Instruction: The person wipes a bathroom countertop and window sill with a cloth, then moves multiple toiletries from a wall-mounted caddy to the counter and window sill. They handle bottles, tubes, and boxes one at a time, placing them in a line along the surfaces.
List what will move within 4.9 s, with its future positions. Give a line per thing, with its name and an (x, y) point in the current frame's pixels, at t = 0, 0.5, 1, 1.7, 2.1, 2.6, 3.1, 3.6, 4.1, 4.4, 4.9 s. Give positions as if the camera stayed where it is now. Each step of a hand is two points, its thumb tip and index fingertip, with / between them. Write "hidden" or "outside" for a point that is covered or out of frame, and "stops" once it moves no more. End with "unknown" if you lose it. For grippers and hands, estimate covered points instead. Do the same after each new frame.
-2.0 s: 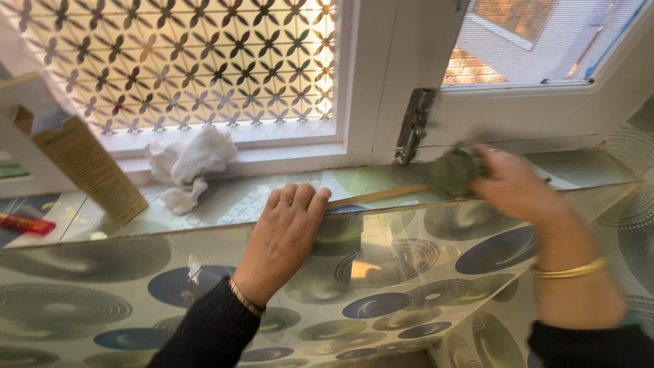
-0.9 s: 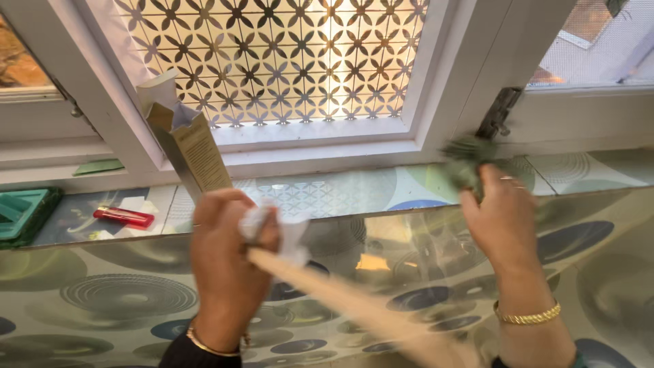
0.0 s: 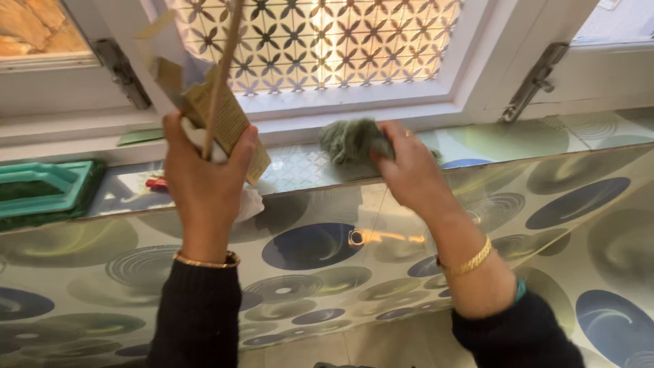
green cleaning cloth: (353, 143) (323, 84) (257, 134) (275, 152) (457, 123) (403, 272) (546, 120) (610, 115) hidden hidden hidden
flat wooden stick: (223, 77) outside outside outside outside (208, 178) (355, 81) (353, 81) (141, 138) (180, 176) (101, 324)
white wiping cloth: (245, 204) (122, 289) (105, 312) (114, 312) (148, 294) (246, 233) (354, 183) (340, 137) (313, 191) (316, 205) (374, 224)
tall gold cardboard box: (213, 114) (26, 213) (21, 251) (53, 250) (79, 230) (198, 139) (338, 110) stops
left hand: (255, 130)/(196, 112) (106, 232)/(43, 216) (92, 263)/(16, 251) (105, 261)/(45, 247) (144, 250)/(85, 231) (255, 171)/(204, 142) (372, 133)/(324, 108) (364, 132)/(310, 100) (271, 160)/(273, 147) (280, 188)/(295, 174) (232, 242)/(257, 239)
right hand: (394, 153)/(396, 127) (342, 105)/(340, 67) (284, 113)/(262, 92) (294, 155)/(287, 125) (466, 138)/(459, 117) (418, 240)/(380, 229) (547, 142)/(545, 123) (618, 124)/(642, 104) unknown

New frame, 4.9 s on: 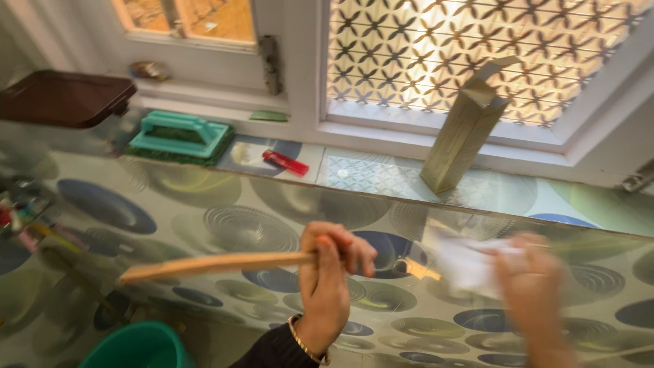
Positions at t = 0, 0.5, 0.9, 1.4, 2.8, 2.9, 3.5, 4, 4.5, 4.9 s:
flat wooden stick: (223, 265) outside outside hidden hidden hidden hidden hidden hidden hidden
white wiping cloth: (468, 263) outside outside (516, 205) (372, 149) (376, 148) (195, 115) (161, 125) (316, 144) (420, 145)
teal scrub brush: (181, 138) (181, 138) (181, 138) (181, 138) (212, 126) (214, 129) (96, 152) (73, 179) (187, 120) (194, 132)
left hand: (338, 233)/(358, 238) outside outside (339, 172)/(342, 148) (206, 109)/(212, 104) (194, 121)/(201, 113) (28, 131)/(17, 111) (17, 171)/(15, 145) (191, 111)/(208, 96) (406, 148)/(398, 88)
right hand: (490, 251)/(496, 246) outside outside (505, 184)/(530, 185) (359, 151)/(370, 143) (358, 160)/(365, 150) (182, 138)/(193, 119) (190, 151)/(163, 131) (324, 162)/(310, 141) (369, 194)/(363, 179)

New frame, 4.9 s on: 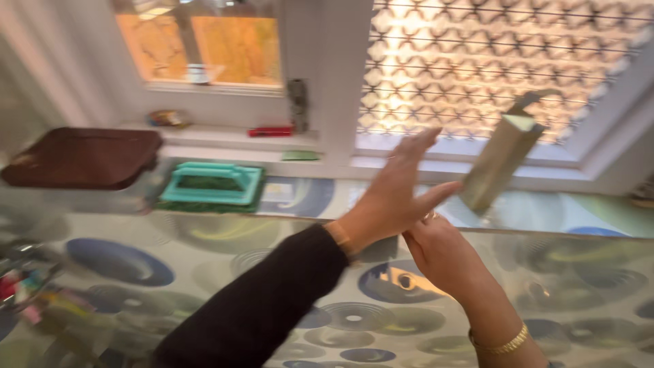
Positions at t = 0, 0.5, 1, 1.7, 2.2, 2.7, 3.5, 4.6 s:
white wiping cloth: (441, 175) (540, 163) (423, 152) (464, 176) (499, 197) (344, 350) (437, 245) (448, 220)
tall gold cardboard box: (503, 160) (404, 188) (297, 245) (248, 258) (232, 262) (365, 155) (408, 88) (390, 75)
left hand: (448, 188)/(430, 130) (432, 209)/(420, 182) (330, 259)/(299, 227) (282, 271)/(249, 239) (273, 272)/(240, 234) (375, 196)/(351, 150) (409, 112)/(382, 69) (383, 131)/(384, 85)
right hand: (407, 234)/(397, 218) (526, 156)/(546, 148) (406, 153)/(437, 139) (460, 170)/(462, 159) (500, 204)/(500, 188) (346, 316)/(326, 312) (464, 231)/(457, 211) (464, 200)/(451, 187)

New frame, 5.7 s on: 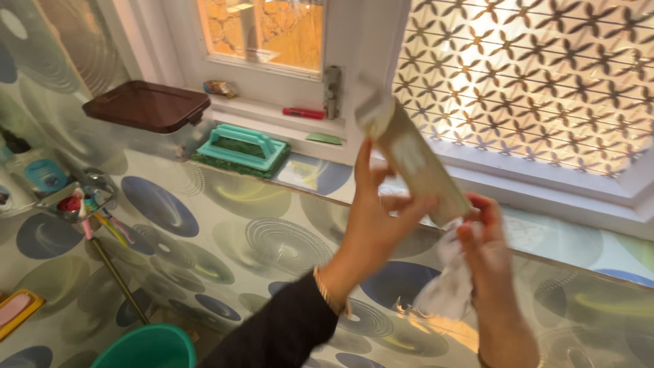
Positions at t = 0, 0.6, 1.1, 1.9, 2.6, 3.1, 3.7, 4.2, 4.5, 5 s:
white wiping cloth: (450, 274) (336, 280) (341, 316) (347, 352) (399, 200) (290, 262) (246, 246) (236, 294) (264, 317) (267, 330)
tall gold cardboard box: (411, 158) (268, 239) (285, 263) (286, 298) (386, 123) (371, 138) stops
beige foundation bottle: hidden hidden (238, 260) (152, 253) (287, 255) (294, 240) (260, 254) (232, 265) (244, 275) (249, 292)
clear foundation bottle cap: hidden hidden (182, 264) (57, 249) (242, 226) (279, 221) (234, 238) (196, 252) (201, 256) (197, 240)
left hand: (428, 206)/(368, 142) (213, 260)/(238, 242) (198, 267)/(192, 251) (79, 258)/(80, 222) (243, 235)/(245, 207) (280, 230)/(289, 211) (229, 245)/(236, 229) (197, 247)/(207, 234) (192, 237)/(218, 237) (219, 223)/(226, 239)
right hand: (462, 223)/(460, 206) (289, 246)/(296, 206) (325, 259)/(324, 258) (323, 334)/(318, 292) (368, 172)/(396, 151) (300, 263)/(301, 225) (253, 257)/(252, 225) (239, 283)/(239, 246) (245, 293)/(253, 277) (233, 316)/(234, 296)

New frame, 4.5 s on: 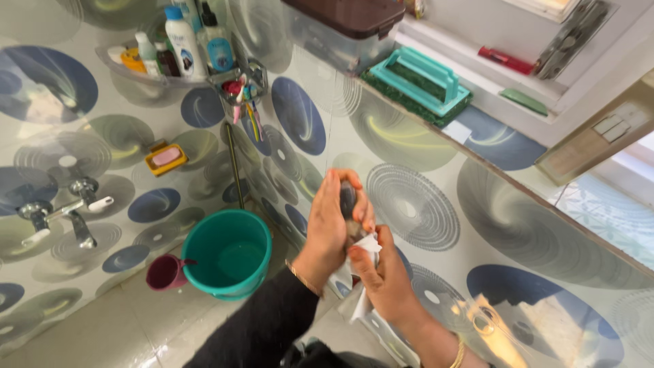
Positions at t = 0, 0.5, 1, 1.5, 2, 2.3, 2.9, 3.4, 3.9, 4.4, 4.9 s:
white wiping cloth: (364, 276) (365, 293) (333, 295) (322, 291) (350, 319) (407, 318) (612, 247) (569, 191) (569, 220) (338, 91) outside
beige foundation bottle: (354, 227) (350, 244) (325, 236) (323, 226) (370, 251) (451, 231) (522, 116) (531, 99) (514, 118) stops
clear foundation bottle cap: (347, 196) (346, 183) (311, 165) (311, 186) (374, 212) (469, 190) (542, 81) (555, 65) (551, 73) stops
left hand: (335, 173)/(357, 182) (360, 169)/(358, 187) (296, 122)/(309, 141) (314, 155)/(319, 176) (345, 219)/(367, 222) (437, 223)/(452, 183) (536, 124)/(535, 80) (511, 123)/(525, 60) (450, 153)/(446, 113) (245, 107)/(258, 95) (187, 79)/(195, 80)
right hand: (355, 246)/(362, 233) (333, 261)/(336, 242) (310, 247)/(302, 239) (299, 243)/(299, 233) (334, 268)/(361, 233) (426, 266)/(404, 263) (601, 210)/(615, 211) (551, 156)/(593, 141) (557, 177)/(600, 176) (311, 66)/(324, 40) outside

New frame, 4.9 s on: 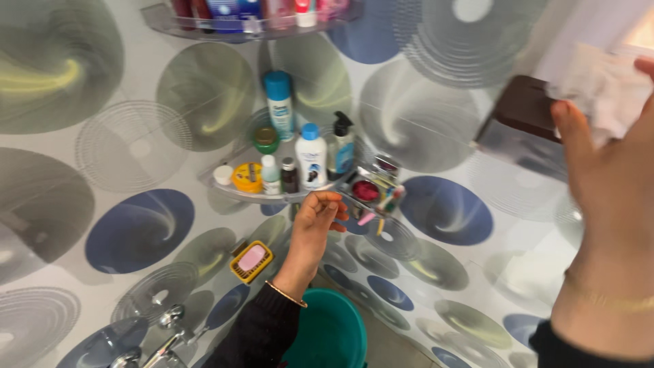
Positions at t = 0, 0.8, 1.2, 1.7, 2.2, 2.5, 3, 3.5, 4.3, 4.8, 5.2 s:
white wiping cloth: (603, 92) hidden hidden (598, 110) (598, 110) (598, 110) (598, 110) (598, 110) (598, 110) (598, 110) hidden
clear pump bottle with blue label: (341, 151) (345, 147) (351, 145) (358, 193) (439, 228) (478, 266) outside outside outside hidden hidden
white shampoo bottle with blue cap: (311, 158) (311, 158) (311, 158) (311, 158) (315, 155) (320, 161) outside outside outside hidden hidden
left hand: (332, 204)/(337, 201) (329, 191)/(330, 187) (333, 204)/(329, 194) (368, 222)/(356, 195) (322, 158)/(300, 126) (330, 164)/(316, 136) outside/(648, 231) outside outside (602, 326)/(600, 279) (332, 278)/(330, 252)
right hand: (554, 123)/(618, 86) (338, 155)/(344, 121) (352, 142)/(361, 123) (377, 209)/(379, 172) (433, 238)/(439, 220) (473, 275)/(482, 257) outside outside outside (645, 313)/outside (348, 269)/(352, 252)

